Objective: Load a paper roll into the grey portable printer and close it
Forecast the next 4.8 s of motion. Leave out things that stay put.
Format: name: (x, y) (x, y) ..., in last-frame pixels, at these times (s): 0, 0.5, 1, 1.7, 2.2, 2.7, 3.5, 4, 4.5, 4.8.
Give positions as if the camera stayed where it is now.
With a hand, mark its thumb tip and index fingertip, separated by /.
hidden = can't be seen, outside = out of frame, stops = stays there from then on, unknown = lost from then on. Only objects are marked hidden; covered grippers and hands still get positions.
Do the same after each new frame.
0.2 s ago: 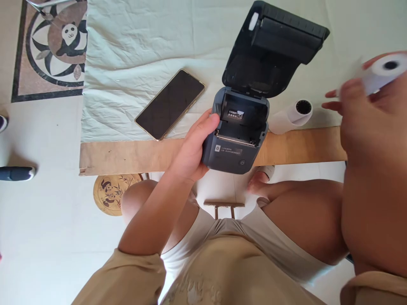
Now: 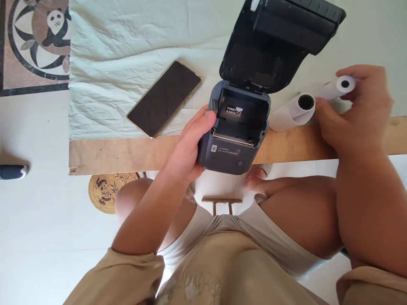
grey portable printer: (234, 127) (235, 127) (238, 128) (234, 127) (229, 128) (237, 133) (237, 127) (240, 132) (243, 135) (247, 139)
thin white paper roll with wide black core: (293, 112) (293, 112) (310, 101) (329, 95) (241, 119) (239, 141) (236, 158) (234, 160) (245, 140) (249, 141)
left hand: (221, 105)/(228, 117) (222, 106)/(228, 118) (217, 106)/(228, 116) (226, 102)/(224, 111) (229, 117)/(223, 109) (245, 149)/(223, 101) (230, 110)/(229, 114) (202, 110)/(222, 122) (241, 114)/(234, 121) (251, 122)/(241, 119)
right hand: (301, 108)/(328, 76) (294, 124)/(282, 97) (290, 119)/(307, 80) (295, 120)/(354, 40) (246, 126)/(243, 134) (323, 91)/(338, 11) (243, 140)/(245, 91) (252, 154)/(251, 90) (271, 112)/(279, 75) (251, 136)/(250, 124)

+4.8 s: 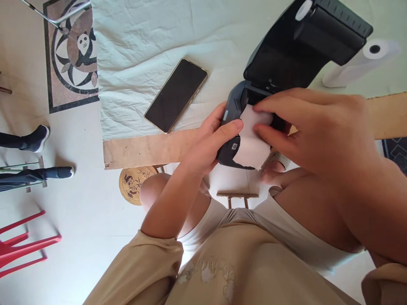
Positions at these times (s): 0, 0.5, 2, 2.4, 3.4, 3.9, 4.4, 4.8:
grey portable printer: (253, 125) (242, 117) (242, 116) (243, 117) (247, 122) stops
thick white paper roll with small core: (359, 64) hidden (393, 38) (362, 58) (245, 131) (238, 153) (238, 153) (241, 153)
thin white paper roll with wide black core: (256, 127) (357, 49) (291, 93) stops
left hand: (255, 105)/(247, 106) (235, 97)/(233, 104) (231, 94)/(233, 104) (238, 101)/(234, 103) (248, 135)/(231, 87) (233, 118)/(228, 94) (245, 117)/(236, 103) (237, 97)/(236, 105)
right hand: (260, 123)/(258, 110) (331, 60)/(311, 63) (351, 55)/outside unknown

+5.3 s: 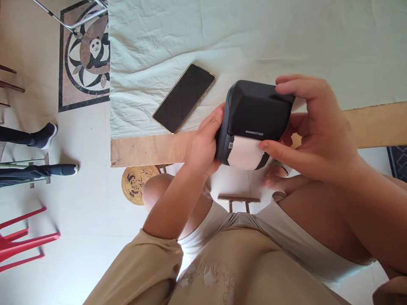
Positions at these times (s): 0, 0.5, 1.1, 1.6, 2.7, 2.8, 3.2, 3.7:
thick white paper roll with small core: (246, 152) (262, 129) (342, 86) (376, 68) (399, 56) (400, 55) (400, 55) hidden
thin white paper roll with wide black core: (298, 98) (298, 98) (298, 98) (298, 98) (310, 90) (288, 104) (256, 128) (258, 134)
left hand: (229, 92)/(234, 119) (263, 110)/(249, 107) (252, 107)/(246, 108) (251, 109)/(246, 107) (258, 114)/(245, 107) (259, 115)/(245, 107) (248, 110)/(240, 108) (262, 141)/(237, 94)
right hand: (257, 146)/(264, 94) (287, 107)/(289, 109) unknown

